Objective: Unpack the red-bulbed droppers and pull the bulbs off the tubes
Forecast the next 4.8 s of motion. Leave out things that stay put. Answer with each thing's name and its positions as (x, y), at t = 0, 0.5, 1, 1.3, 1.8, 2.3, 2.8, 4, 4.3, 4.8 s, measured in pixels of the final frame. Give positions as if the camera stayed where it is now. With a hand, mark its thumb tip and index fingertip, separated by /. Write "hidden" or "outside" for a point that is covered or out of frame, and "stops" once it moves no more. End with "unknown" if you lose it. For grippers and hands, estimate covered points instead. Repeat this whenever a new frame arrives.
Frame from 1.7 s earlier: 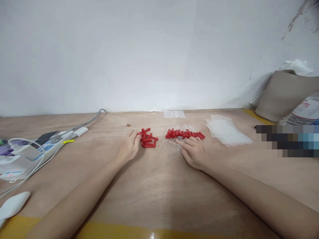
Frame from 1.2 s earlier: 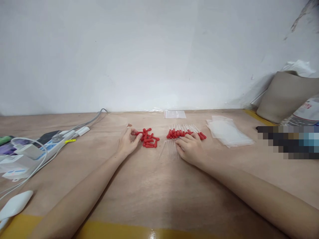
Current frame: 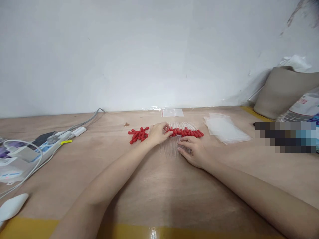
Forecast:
red rubber bulb: (167, 130) (158, 131) (161, 145) (163, 147) (168, 153) (167, 156) (147, 145) (134, 134) hidden hidden
clear dropper tube: (170, 125) (162, 124) (174, 139) (176, 147) (179, 153) (178, 156) (186, 146) (179, 147) hidden hidden
red rubber bulb: hidden hidden hidden hidden hidden hidden hidden (166, 134) (166, 132) (158, 129)
left hand: (172, 132)/(170, 130) (158, 133)/(156, 130) (157, 148)/(158, 145) (158, 151)/(160, 148) (169, 155)/(171, 151) (168, 156)/(166, 157) (149, 147)/(151, 149) (139, 133)/(139, 131) (167, 136)/(165, 131) (157, 131)/(156, 127)
right hand: (180, 148)/(177, 145) (176, 152)/(174, 143) (179, 148)/(179, 134) (176, 148)/(175, 144) (172, 154)/(171, 153) (172, 157)/(172, 157) (183, 148)/(177, 145) (179, 149)/(180, 142) (181, 147)/(179, 140) (184, 142)/(183, 137)

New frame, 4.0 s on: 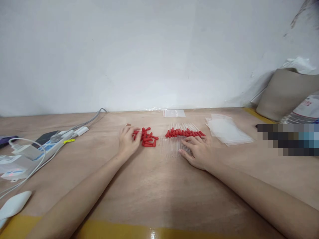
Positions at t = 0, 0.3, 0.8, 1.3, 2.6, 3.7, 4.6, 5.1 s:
red rubber bulb: (167, 135) (168, 133) (160, 129) (162, 147) (165, 161) (132, 135) (130, 138) (130, 138)
clear dropper tube: hidden (170, 127) (167, 124) (175, 147) (177, 161) (187, 146) hidden hidden
red rubber bulb: hidden hidden hidden (160, 139) (160, 139) (160, 139) (160, 136) (162, 148)
clear dropper tube: hidden hidden hidden (166, 131) (166, 131) (166, 131) (167, 129) (175, 150)
left hand: (141, 133)/(140, 131) (169, 136)/(166, 131) (159, 132)/(158, 128) (158, 149)/(160, 145) (166, 160)/(166, 163) (140, 134)/(139, 134) (158, 136)/(156, 139) (159, 150)/(159, 149)
right hand: (181, 150)/(181, 143) (182, 148)/(181, 141) (186, 142)/(185, 138) (179, 151)/(177, 144) (177, 162)/(173, 160) (186, 148)/(183, 142) (187, 147)/(185, 141) (179, 152)/(176, 146)

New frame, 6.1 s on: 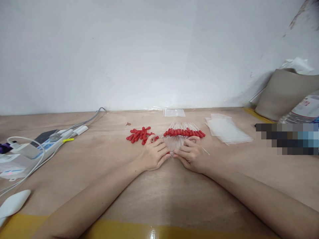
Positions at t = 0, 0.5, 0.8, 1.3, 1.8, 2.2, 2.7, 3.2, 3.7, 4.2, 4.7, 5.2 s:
red rubber bulb: (168, 153) (165, 156) (149, 143) (128, 131) (131, 134) hidden hidden hidden hidden hidden hidden hidden
clear dropper tube: (179, 153) (178, 156) (185, 145) (181, 144) hidden hidden hidden hidden hidden hidden hidden hidden
red rubber bulb: hidden hidden hidden hidden (163, 133) (163, 133) (163, 133) (163, 133) (157, 135) (159, 150) (164, 156) (160, 158)
clear dropper tube: hidden hidden hidden hidden hidden hidden (167, 126) (168, 126) (166, 129) (172, 153) (175, 157) (173, 159)
left hand: (170, 154)/(168, 153) (166, 156)/(164, 157) (151, 143)/(151, 148) (131, 129)/(131, 125) (136, 133)/(136, 133) (159, 152)/(156, 150) (161, 134)/(159, 135) (164, 131)/(160, 133) (156, 136)/(154, 138) (156, 151)/(156, 152) (164, 156)/(165, 154) (161, 158)/(161, 158)
right hand: (175, 154)/(176, 155) (179, 155)/(174, 155) (185, 146)/(180, 144) (182, 141)/(179, 142) (173, 154)/(175, 148) (180, 152)/(179, 148) unknown

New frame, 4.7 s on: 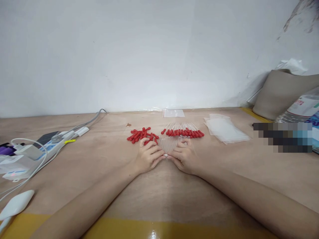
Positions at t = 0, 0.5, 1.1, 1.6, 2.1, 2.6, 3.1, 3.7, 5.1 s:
red rubber bulb: (164, 155) (160, 158) (123, 132) (124, 134) hidden hidden hidden hidden hidden
clear dropper tube: (175, 156) (173, 158) (179, 144) hidden hidden hidden hidden hidden hidden
red rubber bulb: (163, 131) (163, 131) (163, 131) (163, 131) (163, 131) (163, 131) (159, 149) (163, 153) (127, 134)
clear dropper tube: hidden hidden hidden (167, 125) (167, 125) (168, 125) (173, 150) (174, 153) (173, 147)
left hand: (164, 156)/(165, 154) (161, 157)/(161, 158) (126, 133)/(127, 130) (128, 131)/(129, 132) (129, 130)/(130, 130) (163, 131)/(159, 132) (155, 150)/(155, 149) (166, 155)/(165, 154) (132, 131)/(132, 133)
right hand: (169, 156)/(168, 156) (171, 158)/(168, 157) (179, 141)/(177, 141) (169, 155)/(172, 147) (181, 141)/(180, 142) (184, 138)/(183, 142) (175, 152)/(174, 137) (172, 154)/(173, 155) (168, 152)/(171, 146)

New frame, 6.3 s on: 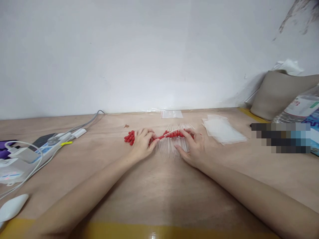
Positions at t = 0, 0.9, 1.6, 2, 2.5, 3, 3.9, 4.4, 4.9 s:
red rubber bulb: (160, 137) (160, 158) (155, 164) (129, 134) (134, 130) hidden hidden hidden hidden
clear dropper tube: (171, 133) (172, 159) (169, 165) (178, 144) (172, 147) hidden hidden hidden hidden
red rubber bulb: hidden hidden hidden (165, 134) (165, 134) (160, 131) (153, 143) (158, 151) (160, 157)
clear dropper tube: hidden hidden hidden hidden hidden (165, 126) (165, 136) (170, 151) (172, 157)
left hand: (158, 139)/(156, 139) (161, 158)/(160, 157) (156, 163)/(155, 166) (133, 133)/(134, 134) (140, 128)/(138, 130) (162, 129)/(157, 131) (151, 146)/(150, 148) (156, 154)/(155, 153) (163, 156)/(162, 155)
right hand: (177, 145)/(178, 132) (168, 159)/(169, 160) (173, 164)/(166, 165) (179, 143)/(175, 141) (170, 148)/(171, 144) (172, 149)/(174, 145) (172, 146)/(175, 133) (169, 153)/(168, 150) (167, 157)/(167, 157)

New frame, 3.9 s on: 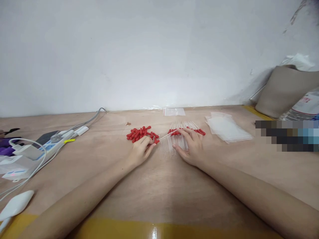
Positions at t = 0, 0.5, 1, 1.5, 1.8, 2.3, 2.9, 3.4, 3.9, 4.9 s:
red rubber bulb: (156, 141) (162, 149) (164, 155) (161, 158) (135, 131) (134, 128) hidden hidden hidden hidden
clear dropper tube: (168, 134) (174, 149) (175, 155) (173, 158) (182, 138) (177, 144) hidden hidden hidden hidden
red rubber bulb: hidden hidden hidden hidden (170, 133) (170, 133) (168, 132) (160, 126) (162, 145) (145, 141)
clear dropper tube: hidden hidden hidden hidden hidden (172, 126) (171, 125) (167, 119) (175, 146) (187, 137)
left hand: (154, 144)/(152, 146) (159, 152)/(158, 151) (166, 154)/(165, 153) (160, 158)/(160, 160) (135, 131)/(139, 130) (137, 127)/(137, 127) (169, 130)/(165, 130) (158, 128)/(158, 130) (159, 148)/(159, 147) (146, 142)/(148, 143)
right hand: (176, 144)/(178, 131) (172, 151)/(171, 148) (171, 155)/(171, 155) (177, 156)/(171, 156) (185, 140)/(180, 135) (175, 146)/(176, 142) (177, 146)/(178, 145) (179, 144)/(180, 135) (173, 149)/(172, 141) (186, 140)/(182, 138)

